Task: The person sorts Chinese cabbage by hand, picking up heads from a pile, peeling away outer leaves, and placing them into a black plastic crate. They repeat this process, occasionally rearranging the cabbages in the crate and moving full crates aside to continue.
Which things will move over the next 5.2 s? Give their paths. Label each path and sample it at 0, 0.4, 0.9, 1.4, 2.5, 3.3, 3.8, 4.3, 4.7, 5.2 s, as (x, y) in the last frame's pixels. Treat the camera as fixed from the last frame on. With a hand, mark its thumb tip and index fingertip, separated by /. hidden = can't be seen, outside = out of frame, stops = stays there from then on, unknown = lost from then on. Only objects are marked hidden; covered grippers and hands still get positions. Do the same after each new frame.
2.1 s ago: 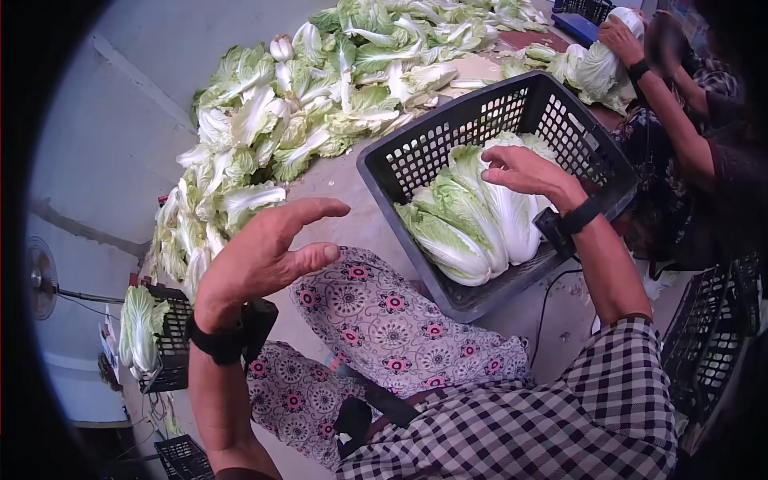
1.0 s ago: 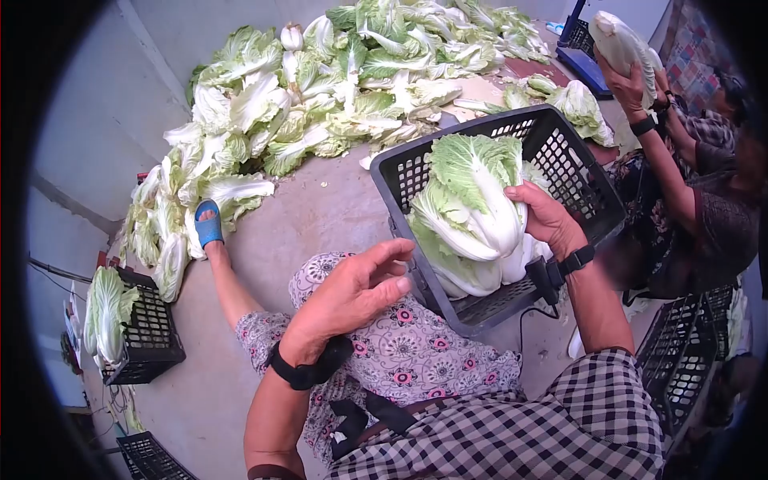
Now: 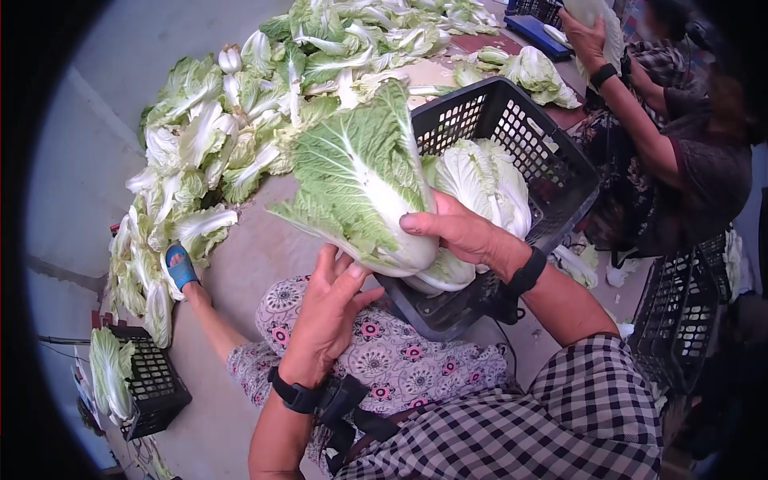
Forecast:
black plastic crate: (468, 204) (468, 204) (450, 201) (383, 186) (288, 239) (295, 240) stops
small cabbage with flared green leaves: (366, 192) (405, 200) (405, 200) (405, 200) (405, 200) (203, 241) (386, 118) (495, 136) hidden hidden
large pale cabbage: (470, 190) (470, 190) (470, 190) (470, 190) (470, 190) (470, 190) (470, 190) (470, 190) (288, 244) (226, 240)
left hand: (360, 263)/(353, 233) (271, 237)/(290, 213) (346, 235)/(351, 224) (299, 225)/(298, 234) (215, 330)/(189, 293) (187, 258)/(185, 240) (320, 190)/(316, 174) (291, 276)/(276, 255) (306, 264)/(266, 241) (220, 250)/(220, 237)
right hand: (403, 221)/(384, 188) (566, 246)/(572, 244) (515, 255)/(514, 236) (462, 205)/(469, 185) (362, 256)/(351, 251) (315, 179)/(311, 170) (442, 112)/(424, 111) (483, 139)/(497, 140) (434, 125)/(432, 120) (320, 161)/(319, 137)

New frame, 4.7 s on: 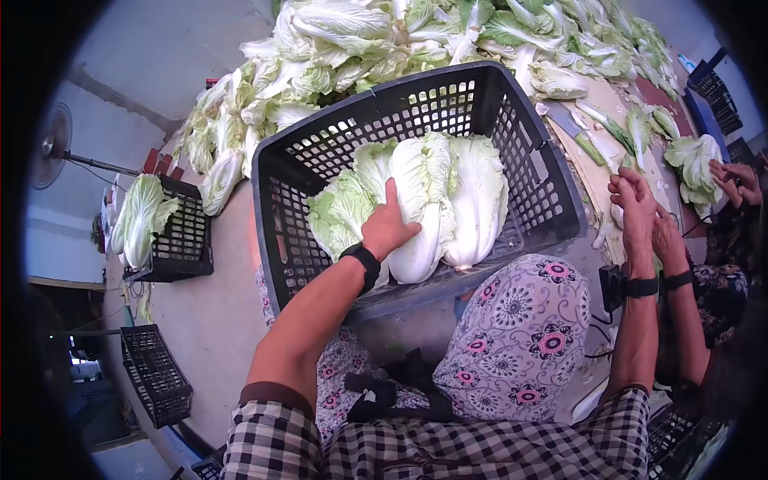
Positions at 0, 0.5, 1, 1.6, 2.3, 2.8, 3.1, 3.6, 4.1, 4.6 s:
black plastic crate: (414, 192) (414, 192) (414, 192) (414, 192) (416, 188) (432, 188) (445, 198) (405, 211) (387, 203) (337, 180)
large pale cabbage: (420, 206) (379, 177) (394, 116) (546, 80) (661, 176) (646, 190) stops
left hand: (419, 229)/(386, 180) (341, 180)/(343, 158) (361, 187)/(334, 120) (434, 240)/(409, 154) (334, 324)/(346, 304) (345, 335)/(353, 311) (289, 321)/(295, 267) (256, 293)/(248, 285) (280, 241)/(280, 250) (236, 193)/(220, 175)
right hand: (621, 179)/(619, 170) (545, 171)/(538, 129) (527, 228)/(472, 133) (673, 185)/(616, 123) (656, 195)/(662, 195) (634, 215)/(642, 212) (624, 221)/(618, 211) (572, 219)/(577, 182) (571, 214)/(574, 174) (525, 184)/(531, 145)

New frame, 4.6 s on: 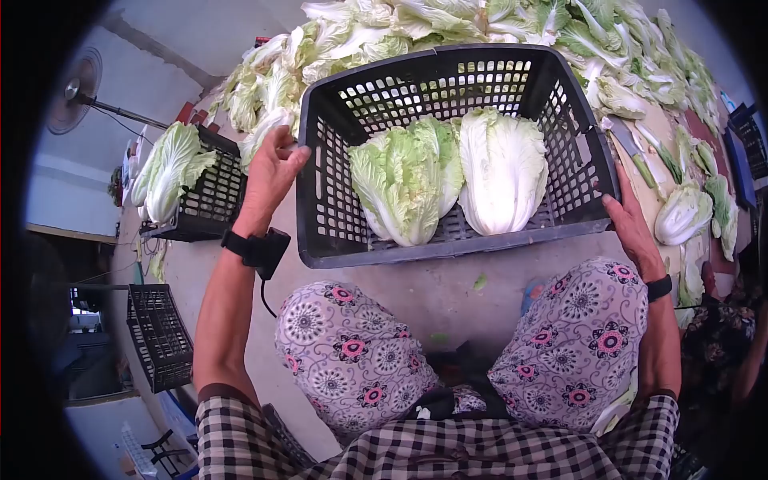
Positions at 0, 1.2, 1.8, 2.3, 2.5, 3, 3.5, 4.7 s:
loose-leaved light green cabbage: (397, 186) (427, 116) (618, 102) (669, 161) (598, 132) (557, 145) (549, 140) (658, 219)
left hand: (307, 150)/(286, 128) (386, 110)/(391, 97) (547, 120)/(520, 74) (577, 264)/outside (579, 168)/(513, 1) (535, 136)/(454, 33) (511, 174)/(461, 44) (524, 122)/(508, 112)
right hand: (609, 197)/(615, 161) (610, 201)/(619, 166) (712, 202)/(636, 101) (709, 263)/(640, 64) (662, 251)/(626, 93) (661, 188)/(637, 166) (631, 267)/(591, 156) (681, 221)/(670, 206)

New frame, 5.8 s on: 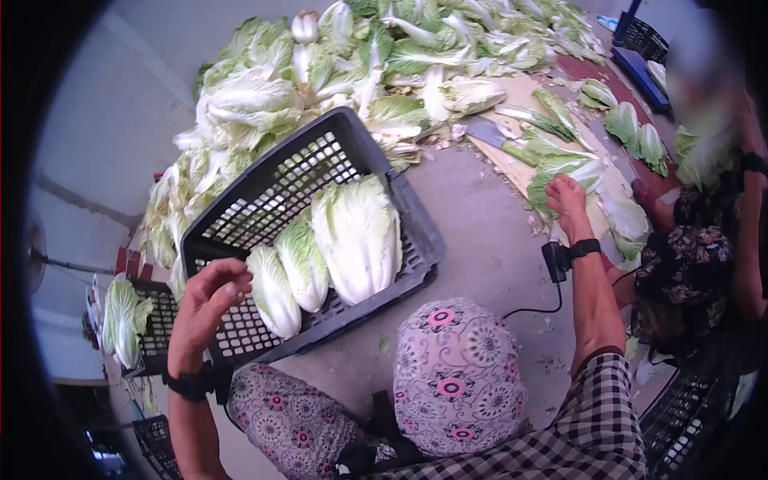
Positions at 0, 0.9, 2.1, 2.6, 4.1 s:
large broad white cabbage: (358, 238) (358, 238) (358, 238) (366, 259) (161, 293)
left hand: (237, 288)/(244, 272) (267, 309)/(269, 280) (242, 356)/(237, 341) (245, 357)/(238, 342) (156, 372)/(125, 299)
right hand: (554, 178)/(554, 174) (403, 302)/(393, 280) (355, 290)/(328, 290) (374, 298)/(365, 301) (142, 341)/(126, 268)

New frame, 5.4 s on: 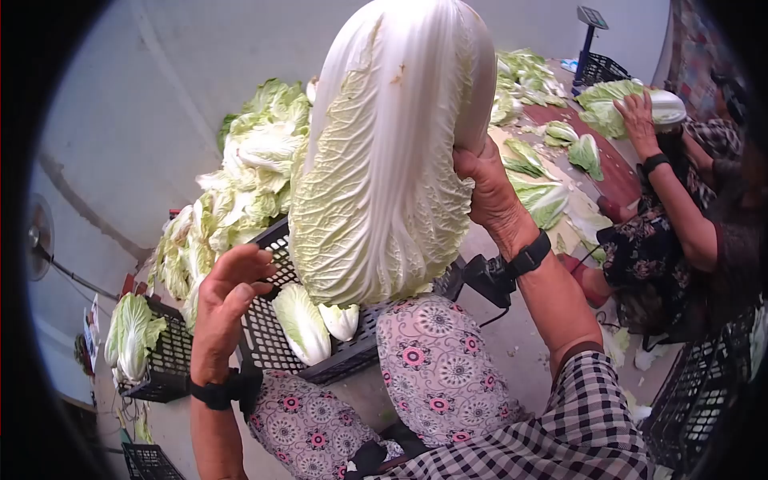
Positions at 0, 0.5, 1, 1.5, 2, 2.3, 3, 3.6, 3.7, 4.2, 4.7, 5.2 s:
large broad white cabbage: (390, 156) (521, 211) (548, 210) stops
small green-tipped cabbage: (340, 319) (340, 319) (340, 319) (340, 319) (340, 319) (340, 319) (340, 319) (324, 294) (322, 281) (271, 246) (260, 228) (282, 219)
left hand: (248, 286)/(255, 248) (220, 267)/(227, 254) (231, 273)/(235, 267) (227, 293)/(233, 286) (232, 311)/(239, 304) (249, 304)/(250, 293) (321, 313)/(332, 305) (330, 319)/(345, 300) (329, 306)/(336, 274) (288, 286)/(262, 218) (236, 273)/(265, 215) (241, 258)/(279, 228)
right hand: (445, 159)/(436, 121) (551, 208)/(550, 200) (567, 202)/(587, 210) (554, 221)/(565, 220) (436, 187)/(434, 182) (365, 238)/(361, 230) (392, 247)/(391, 238) (395, 240)/(391, 230) (394, 241)/(391, 230) (354, 279)/(338, 190) (295, 258)/(303, 196) (317, 216)/(308, 178)

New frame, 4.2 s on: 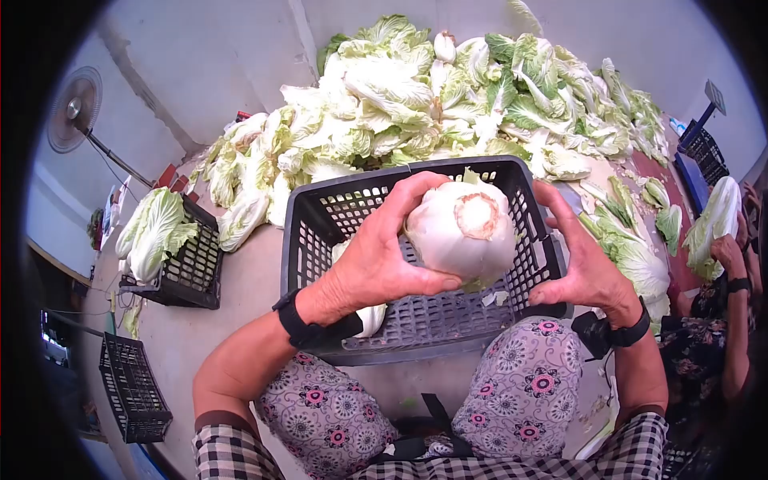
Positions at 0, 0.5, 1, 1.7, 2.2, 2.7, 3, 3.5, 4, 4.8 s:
small green-tipped cabbage: (464, 230) (485, 207) (505, 209) (641, 250) (649, 265) (639, 271) (638, 268) (638, 263) stops
small pale slender cabbage: (362, 298) (362, 298) (362, 298) (362, 298) (362, 298) (362, 298) (362, 298) (362, 298) (362, 282) (413, 250)
left hand: (458, 289)/(448, 180) (455, 279)/(453, 179) (452, 249)/(456, 201) (408, 214)/(412, 204) (408, 218)/(406, 212) (407, 228)/(404, 222) (414, 236)/(410, 229) (402, 247)/(403, 237) (385, 315)/(398, 310) (413, 258)/(397, 221)
right hand: (528, 302)/(539, 188) (516, 271)/(514, 179) (557, 228)/(529, 161) (647, 265)/(652, 253) (653, 275)/(661, 269) (645, 274)/(659, 275) (630, 280)/(641, 273) (636, 276)/(647, 270) (593, 231)/(589, 221) (571, 238)/(568, 223)

